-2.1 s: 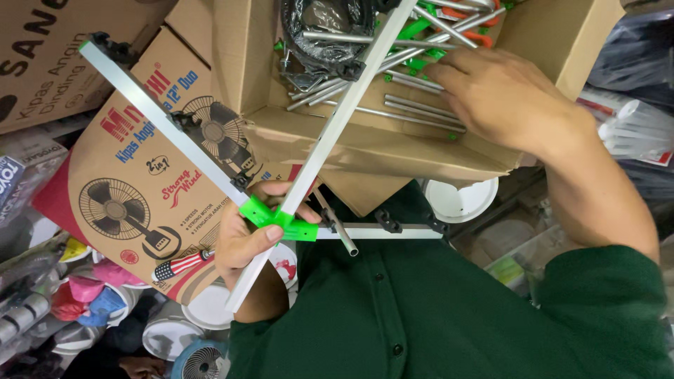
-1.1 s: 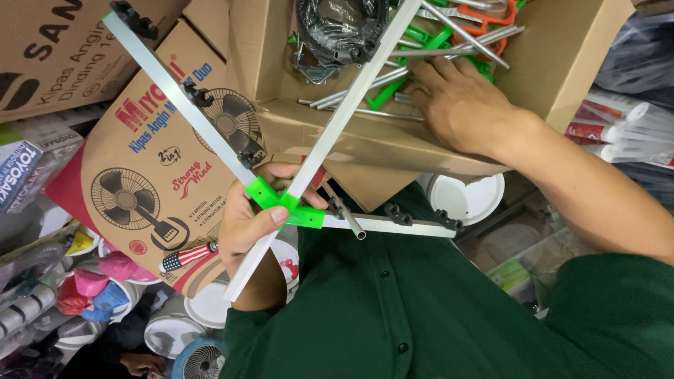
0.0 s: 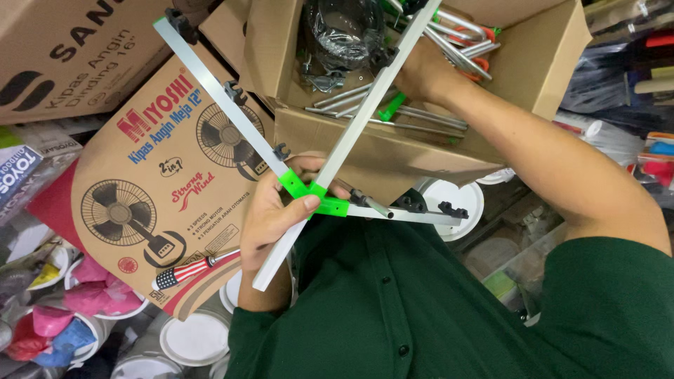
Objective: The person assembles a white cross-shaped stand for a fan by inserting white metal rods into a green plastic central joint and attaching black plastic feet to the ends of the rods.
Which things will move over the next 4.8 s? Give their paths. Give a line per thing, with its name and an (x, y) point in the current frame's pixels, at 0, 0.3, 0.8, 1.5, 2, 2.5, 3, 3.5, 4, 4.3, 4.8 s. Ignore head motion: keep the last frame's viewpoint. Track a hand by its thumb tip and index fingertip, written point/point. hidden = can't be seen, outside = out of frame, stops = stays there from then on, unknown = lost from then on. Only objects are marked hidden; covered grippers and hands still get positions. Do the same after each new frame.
right hand: (392, 73)/(388, 62) (368, 85)/(387, 63) (379, 78)/(384, 63) (376, 84)/(383, 68) (387, 85)/(371, 80) (368, 87)/(363, 80) (366, 87)/(364, 84) (365, 86)/(358, 85) (362, 92)/(364, 87) stops

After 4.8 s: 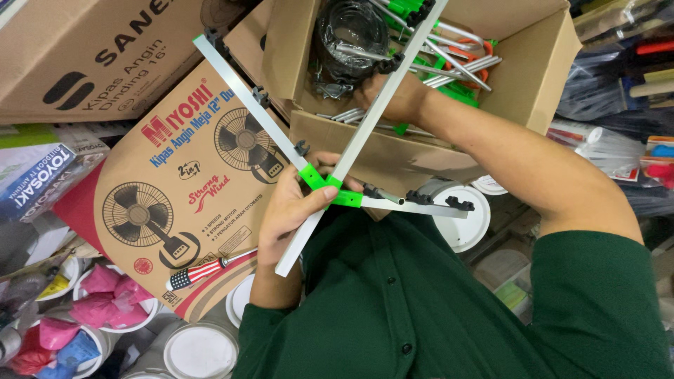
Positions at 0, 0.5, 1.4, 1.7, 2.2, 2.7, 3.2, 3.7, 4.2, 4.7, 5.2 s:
white rod frame with green joint: (332, 184) (332, 185) (336, 192) (339, 192) (338, 196) (344, 198) (345, 202) (345, 219) (371, 236) (397, 253) (392, 249)
small metal screw: hidden hidden hidden hidden hidden hidden hidden (519, 220) (471, 255) (439, 273) (423, 272)
left hand: (335, 191)/(344, 160) (336, 191)/(344, 161) (340, 199)/(348, 167) (344, 200)/(349, 168) (341, 202)/(350, 170) (350, 205)/(355, 173) (351, 210)/(355, 178) (351, 231)/(356, 189) (368, 246)/(372, 214) (397, 264)/(401, 244) (392, 262)/(398, 237)
right hand: (369, 98)/(372, 94) (369, 94)/(376, 92) (408, 122)/(401, 103) (407, 120)/(399, 109) (411, 104)/(395, 96) (391, 124)/(386, 117) (422, 120)/(414, 110) (531, 217)/(535, 219) (485, 254)/(493, 249) (442, 271)/(451, 272) (425, 270)/(433, 273)

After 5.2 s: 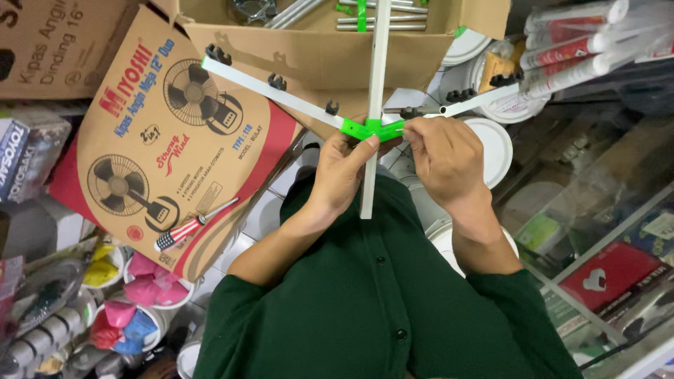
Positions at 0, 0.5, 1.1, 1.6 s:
right hand: (404, 128)/(412, 127) (396, 138)/(399, 135) (390, 138)/(391, 132) (393, 135)/(396, 124)

